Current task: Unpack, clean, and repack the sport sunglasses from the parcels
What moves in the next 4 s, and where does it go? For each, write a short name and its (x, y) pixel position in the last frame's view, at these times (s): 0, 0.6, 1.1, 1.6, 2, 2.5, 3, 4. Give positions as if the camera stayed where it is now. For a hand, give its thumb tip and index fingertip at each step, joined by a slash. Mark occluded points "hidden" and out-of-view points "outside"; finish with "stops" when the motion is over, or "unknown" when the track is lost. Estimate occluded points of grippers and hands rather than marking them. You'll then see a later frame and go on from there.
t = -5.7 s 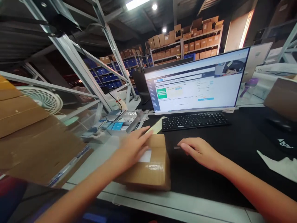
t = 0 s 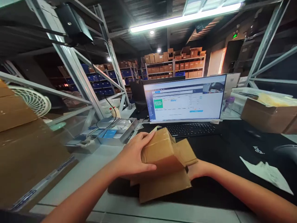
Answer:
small brown cardboard box: (159, 161) (172, 149) (176, 140) (170, 144) (146, 144) (136, 149) (141, 146) (75, 133)
frosted white plastic pouch: hidden hidden hidden hidden (167, 172) (142, 188) stops
left hand: (156, 168)/(154, 130) (168, 150)/(169, 121) (165, 142)/(167, 114) (157, 139)/(158, 117) (128, 134)/(132, 130) (118, 144)/(121, 141) (123, 149)/(123, 125) (51, 135)/(59, 128)
right hand: (183, 187)/(168, 163) (179, 168)/(172, 157) unknown

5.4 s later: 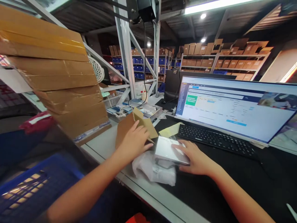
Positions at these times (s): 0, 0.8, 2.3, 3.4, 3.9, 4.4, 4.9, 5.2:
small brown cardboard box: (135, 127) (117, 130) stops
printed sunglasses box sleeve: (171, 152) (174, 143) (161, 152) (164, 149) (173, 156) (165, 165) (166, 190) (166, 190)
clear plastic wrap: hidden (179, 130) (202, 149) hidden (174, 191) (212, 140) (158, 178) (127, 112)
left hand: (151, 143)/(151, 135) (90, 143)/(99, 128) (139, 155)/(138, 140) (138, 142)/(142, 136) (153, 148)/(149, 142) (149, 172)/(144, 141) (168, 177)/(167, 138) (122, 108)/(121, 102)
right hand: (182, 170)/(173, 147) (183, 158)/(182, 139) (206, 130)/(205, 129) unknown

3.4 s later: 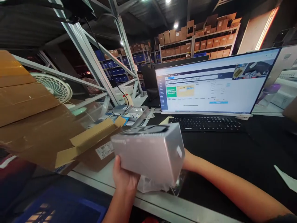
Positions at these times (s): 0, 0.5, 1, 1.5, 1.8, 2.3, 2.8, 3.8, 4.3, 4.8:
small brown cardboard box: (95, 147) (95, 147) (95, 147) (95, 147) (95, 147) (106, 142) (107, 137) stops
frosted white plastic pouch: (153, 185) (153, 185) (153, 185) (153, 185) (153, 185) (153, 185) (153, 185) (135, 183) (154, 170) (154, 149)
printed sunglasses box sleeve: (148, 154) (158, 159) (151, 173) (134, 218) (134, 218) (149, 177) (165, 154) (207, 152) stops
clear plastic wrap: hidden (166, 196) (195, 129) (140, 193) (93, 129) hidden hidden hidden hidden hidden
left hand: (119, 156)/(124, 147) (136, 158)/(135, 150) (137, 184)/(127, 152) (147, 191)/(138, 148) (83, 127)/(82, 120) (101, 117)/(101, 118) (109, 121)/(112, 116) (128, 177)/(133, 179) (121, 157)/(130, 141) (142, 121)/(149, 112)

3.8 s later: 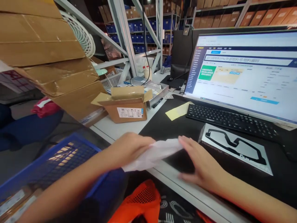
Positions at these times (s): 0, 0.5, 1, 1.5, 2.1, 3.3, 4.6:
frosted white plastic pouch: (153, 154) (172, 148) (172, 129) (170, 132) (162, 119) (161, 122) (161, 122)
printed sunglasses box sleeve: (234, 150) (234, 150) (234, 150) (234, 150) (234, 146) (209, 138) (198, 134)
white inner box tray: hidden hidden hidden hidden hidden (261, 149) (245, 151)
left hand: (150, 147)/(153, 150) (143, 127)/(154, 115) (170, 97)/(180, 89) (164, 126)/(162, 123) (167, 132)/(168, 117) (198, 142)/(191, 120) (188, 136)/(188, 118)
right hand: (184, 173)/(180, 140) (198, 139)/(198, 147) (172, 153)/(170, 158) (171, 149)/(169, 151) (275, 173)/(284, 138) (268, 149)/(267, 159) (276, 152)/(271, 153)

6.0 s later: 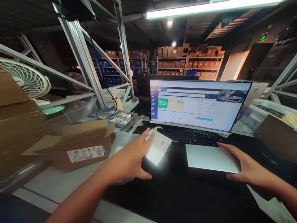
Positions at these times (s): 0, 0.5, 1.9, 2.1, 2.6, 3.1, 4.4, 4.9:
printed sunglasses box sleeve: (159, 149) (148, 149) (148, 151) stops
white inner box tray: (212, 161) (208, 186) (194, 196) (201, 194) (199, 170) (198, 148) stops
white instruction leaflet: hidden (221, 164) (196, 204) (195, 197) (195, 197) (195, 197) (195, 197) hidden
black sunglasses case: hidden hidden hidden hidden (221, 150) (215, 150) (234, 189) (197, 170)
left hand: (151, 175)/(156, 134) (150, 149)/(142, 137) (179, 217)/(174, 214) (180, 217)/(174, 209) (184, 190)/(176, 185) (221, 180)/(198, 145) outside/(226, 169) (195, 169)/(195, 163)
right hand: (227, 173)/(218, 145) (232, 217)/(212, 216) (208, 207)/(205, 202) (209, 170)/(205, 154) (218, 155)/(216, 140) (218, 161)/(224, 137) unknown

